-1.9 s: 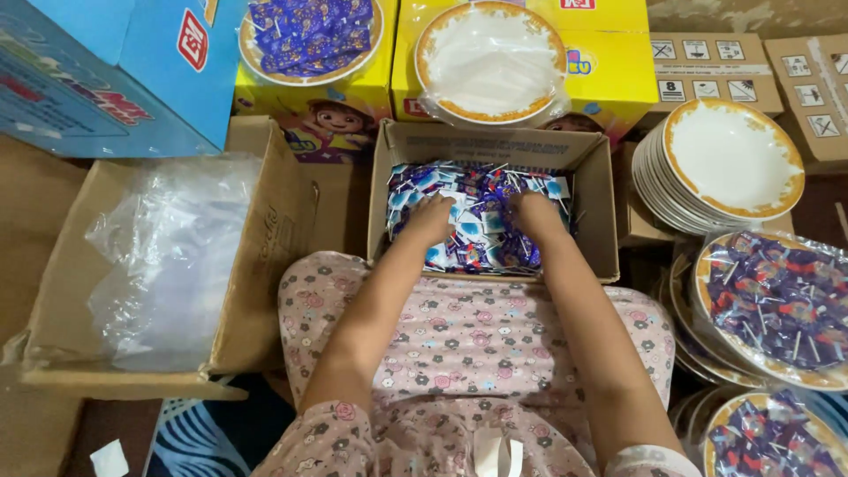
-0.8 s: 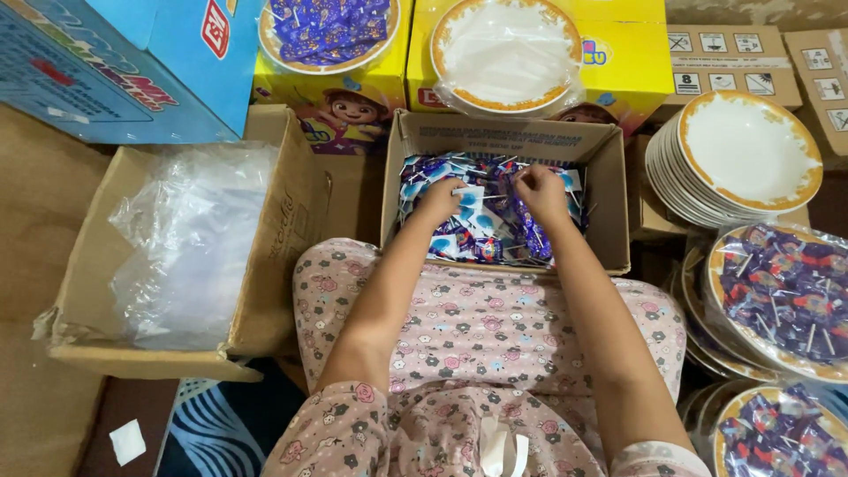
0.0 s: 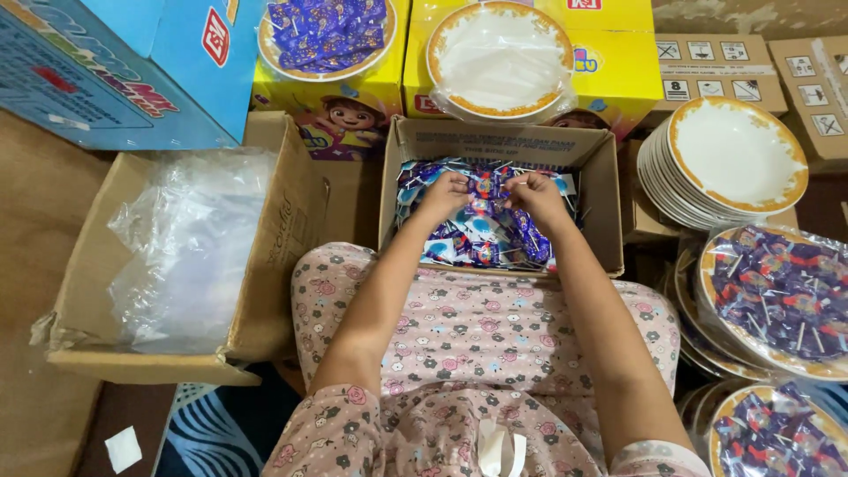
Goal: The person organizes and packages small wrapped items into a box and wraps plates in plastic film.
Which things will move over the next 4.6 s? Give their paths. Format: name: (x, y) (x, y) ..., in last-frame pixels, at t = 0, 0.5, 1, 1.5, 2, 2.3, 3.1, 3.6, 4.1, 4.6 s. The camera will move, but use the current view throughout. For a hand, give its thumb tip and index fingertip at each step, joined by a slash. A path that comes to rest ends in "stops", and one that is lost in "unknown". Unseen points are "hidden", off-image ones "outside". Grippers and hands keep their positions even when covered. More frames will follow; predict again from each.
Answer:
purple wrapped lollipop bunch: (485, 189) (480, 186) (490, 185) (518, 85) (502, 92) (499, 110) (481, 57) stops
left hand: (472, 197)/(463, 177) (463, 190)/(454, 171) (467, 194)/(456, 178) (465, 198)/(462, 178) (470, 198)/(468, 182) (470, 198)/(468, 184) (468, 197)/(468, 189) (458, 200)/(458, 190) (457, 216)/(458, 219) (457, 190)/(450, 188)
right hand: (508, 185)/(507, 184) (496, 208)/(495, 206) (515, 210)/(513, 209) (529, 126)/(534, 130) (521, 131)/(519, 118) (520, 127)/(518, 120) (464, 90)/(477, 95) (474, 205)/(472, 201) (483, 252)/(475, 241) (488, 200)/(486, 183)

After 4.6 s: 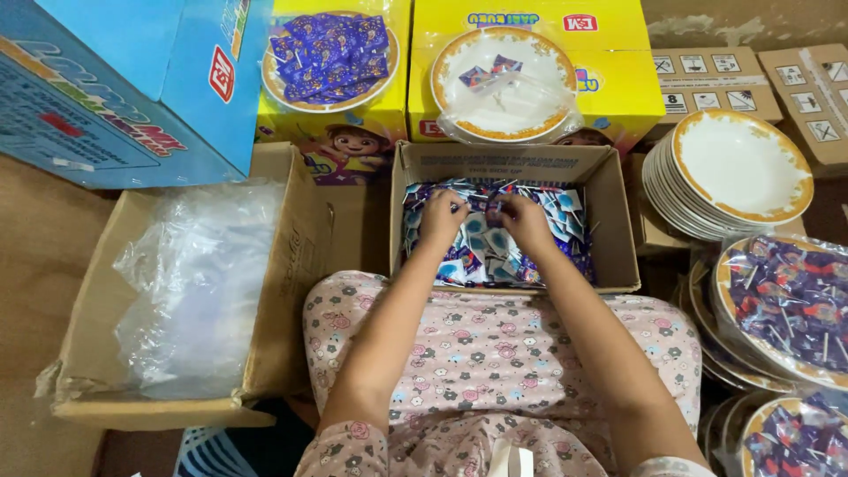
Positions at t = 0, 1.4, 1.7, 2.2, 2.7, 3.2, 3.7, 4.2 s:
purple wrapped lollipop bunch: (488, 208) (494, 174) (510, 110) (479, 79) stops
left hand: (468, 206)/(461, 204) (444, 171)/(451, 167) (443, 172)/(454, 169) (442, 173)/(452, 170) (473, 230)/(476, 224) (469, 243)/(464, 233) (453, 231)/(454, 219) (462, 209)/(461, 201)
right hand: (501, 215)/(497, 197) (517, 209)/(514, 209) (533, 138)/(540, 149) (481, 106)/(482, 103) (491, 261)/(498, 239) (502, 232)/(497, 226) (514, 220)/(507, 210) (504, 220)/(498, 206)

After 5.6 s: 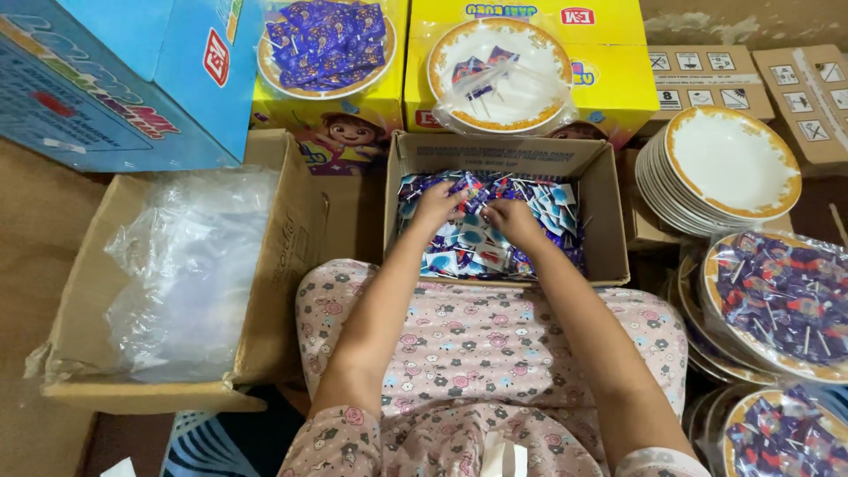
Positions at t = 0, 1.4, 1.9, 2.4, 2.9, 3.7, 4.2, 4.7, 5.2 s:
purple wrapped lollipop bunch: (469, 195) (501, 74) stops
purple wrapped lollipop bunch: hidden hidden hidden hidden hidden (481, 207) (479, 210) (475, 188) (473, 189)
left hand: (466, 190)/(455, 182) (454, 164)/(454, 160) (450, 168)/(451, 163) (465, 227)/(470, 222) (469, 237)/(473, 236) (484, 209)/(477, 195) (481, 205)/(477, 200) (455, 172)/(439, 171) (465, 185)/(461, 177)
right hand: (482, 211)/(481, 212) (480, 111)/(493, 96) (494, 114)/(490, 107) (504, 241)/(499, 224) (492, 236)/(493, 227) (488, 206)/(488, 197) (487, 207)/(487, 198) (491, 208)/(495, 209) (492, 209)/(496, 206)

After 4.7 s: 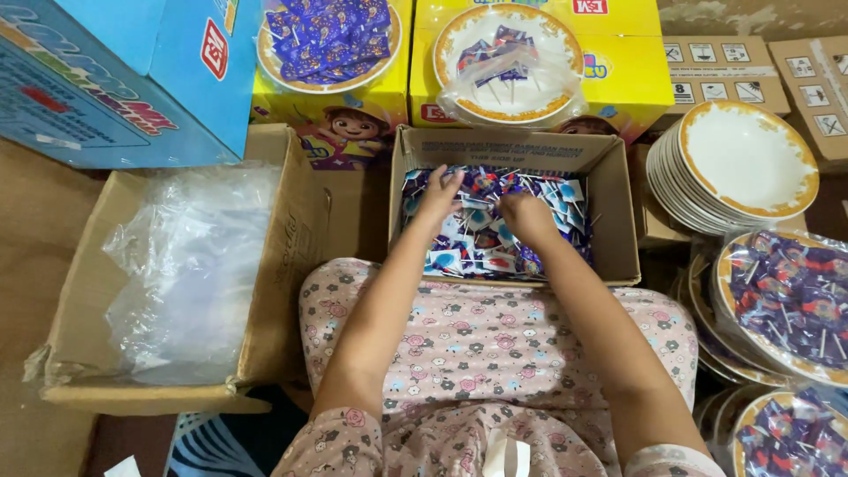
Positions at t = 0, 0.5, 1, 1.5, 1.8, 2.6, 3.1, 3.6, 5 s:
purple wrapped lollipop bunch: (482, 186) (480, 186) (489, 177) (506, 73) stops
purple wrapped lollipop bunch: hidden hidden hidden hidden hidden hidden (478, 199) (478, 197) (462, 179)
left hand: (462, 169)/(445, 168) (471, 182)/(467, 174) (467, 169)/(463, 162) (476, 177)/(473, 169) (468, 218)/(470, 212) (485, 232)/(477, 224) (481, 187)/(472, 192) (481, 197)/(475, 194) (462, 181)/(462, 181)
right hand: (499, 206)/(503, 207) (500, 207)/(503, 204) (525, 198)/(522, 196) (501, 87)/(521, 96) (506, 100)/(513, 104) (495, 240)/(496, 231) (526, 198)/(522, 179) (529, 192)/(533, 179) (468, 212)/(463, 205)

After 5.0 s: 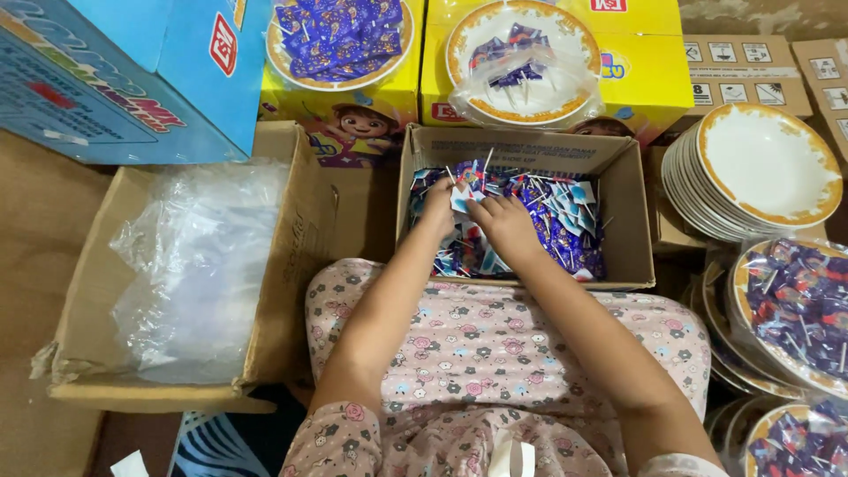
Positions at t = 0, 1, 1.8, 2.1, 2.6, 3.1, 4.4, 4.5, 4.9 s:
purple wrapped lollipop bunch: hidden (501, 186) (498, 188) (499, 188) (531, 163) (525, 69) (536, 44) stops
purple wrapped lollipop bunch: (469, 179) (485, 185) (480, 173) (480, 168) (482, 167) (485, 166) (487, 168) (490, 169) (479, 166)
red and blue lollipops in white wrappers: hidden (477, 219) (474, 213) (472, 211) (477, 209) (479, 207) (479, 209) (480, 209) (477, 201)
left hand: (468, 181)/(468, 181) (491, 190)/(492, 182) (481, 180)/(473, 178) (480, 177)/(473, 174) (477, 175)/(475, 171) (480, 175)/(477, 170) (479, 173)/(480, 170) (481, 171)/(482, 168) (475, 172)/(473, 168)
right hand: (474, 213)/(470, 206) (515, 198)/(514, 204) (499, 204)/(506, 201) (503, 208)/(507, 207) (551, 203)/(553, 207) (544, 87)/(553, 99) (522, 157)/(515, 145) (520, 174)/(508, 158) (549, 171)/(552, 172)

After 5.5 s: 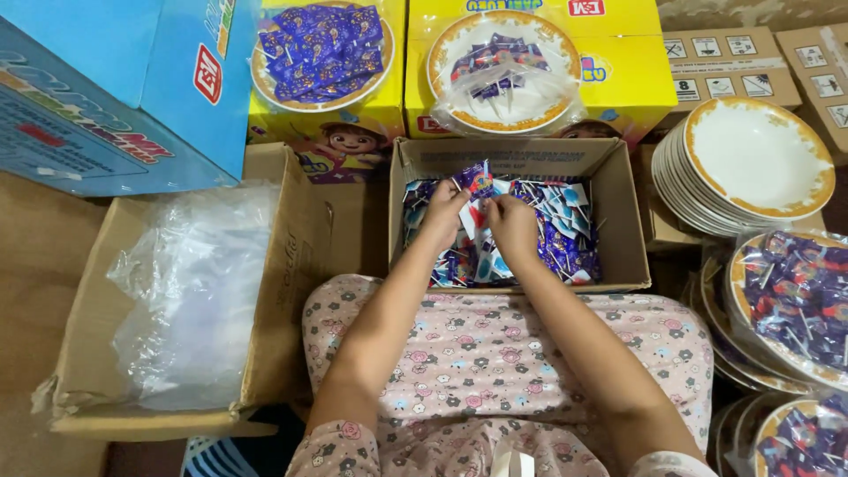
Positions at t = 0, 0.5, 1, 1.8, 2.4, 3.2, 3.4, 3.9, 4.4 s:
purple wrapped lollipop bunch: (476, 182) (476, 181) (464, 182) (501, 91) (485, 75) (495, 85) stops
purple wrapped lollipop bunch: hidden hidden hidden hidden hidden hidden hidden (450, 181) (478, 193)
left hand: (472, 187)/(467, 183) (471, 196)/(466, 182) (465, 182)/(463, 181) (456, 178)/(459, 184) (458, 178)/(464, 183) (473, 207)/(453, 172) (488, 225)/(491, 211) (456, 190)/(445, 178) (486, 206)/(477, 181)
right hand: (487, 203)/(490, 207) (487, 203)/(490, 203) (482, 215)/(485, 213) (509, 118)/(518, 125) (463, 103)/(484, 114) (501, 210)/(491, 199) (498, 216)/(489, 199) (489, 267)/(485, 262) (496, 219)/(497, 205)

